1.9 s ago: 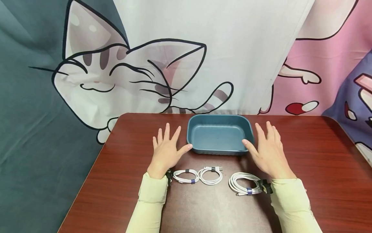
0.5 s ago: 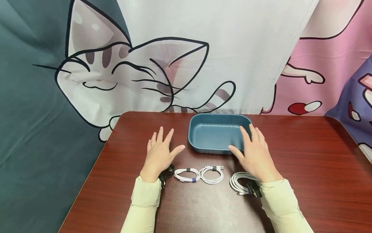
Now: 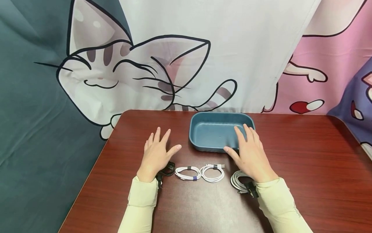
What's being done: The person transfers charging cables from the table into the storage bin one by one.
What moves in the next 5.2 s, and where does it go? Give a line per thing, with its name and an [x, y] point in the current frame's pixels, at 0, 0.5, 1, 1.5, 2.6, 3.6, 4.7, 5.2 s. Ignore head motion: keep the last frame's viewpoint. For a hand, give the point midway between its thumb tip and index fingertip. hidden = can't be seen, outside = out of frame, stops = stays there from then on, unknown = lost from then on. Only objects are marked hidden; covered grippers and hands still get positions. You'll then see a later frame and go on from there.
right hand: [230, 138] [224, 141] [215, 145] [206, 149] [185, 156] [173, 160] [169, 165] [169, 167]

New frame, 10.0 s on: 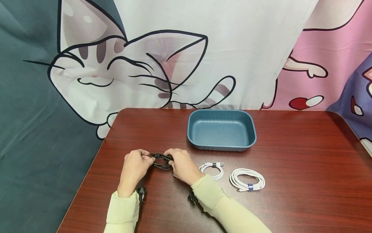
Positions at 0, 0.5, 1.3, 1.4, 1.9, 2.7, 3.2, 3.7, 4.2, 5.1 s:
black coiled cable: [161, 161] [161, 160] [162, 159] [163, 159] [163, 158] [164, 155] [166, 154] [168, 153] [170, 151] [175, 148]
left hand: [150, 158] [150, 157] [152, 156] [152, 156] [152, 154] [154, 153] [156, 152] [158, 151] [161, 149] [165, 145]
right hand: [166, 160] [166, 159] [168, 158] [168, 157] [168, 156] [170, 154] [171, 152] [174, 151] [177, 148] [181, 145]

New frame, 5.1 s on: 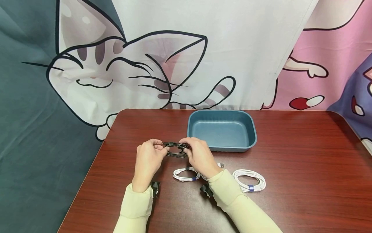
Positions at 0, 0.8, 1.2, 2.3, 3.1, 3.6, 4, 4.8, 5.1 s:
black coiled cable: [175, 149] [181, 146] [183, 144] [191, 140] [196, 136] [199, 134] [203, 133] [205, 135] [207, 136]
left hand: [165, 146] [170, 143] [173, 141] [181, 135] [186, 131] [190, 129] [194, 128] [198, 132] [197, 133]
right hand: [181, 146] [187, 142] [189, 140] [198, 135] [204, 131] [206, 129] [210, 128] [212, 129] [213, 130]

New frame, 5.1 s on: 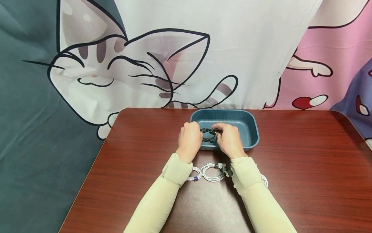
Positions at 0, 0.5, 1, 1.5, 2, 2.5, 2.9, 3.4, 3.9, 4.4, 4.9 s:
left hand: [199, 132] [199, 130] [201, 129] [203, 129] [204, 131] [204, 131] [205, 131] [202, 127] [196, 126] [191, 128] [186, 133]
right hand: [215, 129] [215, 131] [216, 133] [216, 135] [215, 137] [215, 136] [215, 135] [214, 133] [214, 131] [211, 133] [209, 139]

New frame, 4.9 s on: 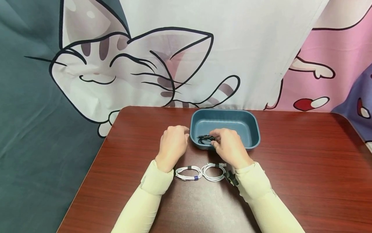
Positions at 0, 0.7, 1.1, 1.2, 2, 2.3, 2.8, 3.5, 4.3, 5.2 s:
left hand: [188, 133] [182, 142] [179, 147] [178, 148] [175, 159] [176, 163] [176, 170] [177, 174] stops
right hand: [210, 139] [206, 145] [204, 150] [204, 151] [199, 160] [198, 163] [195, 168] stops

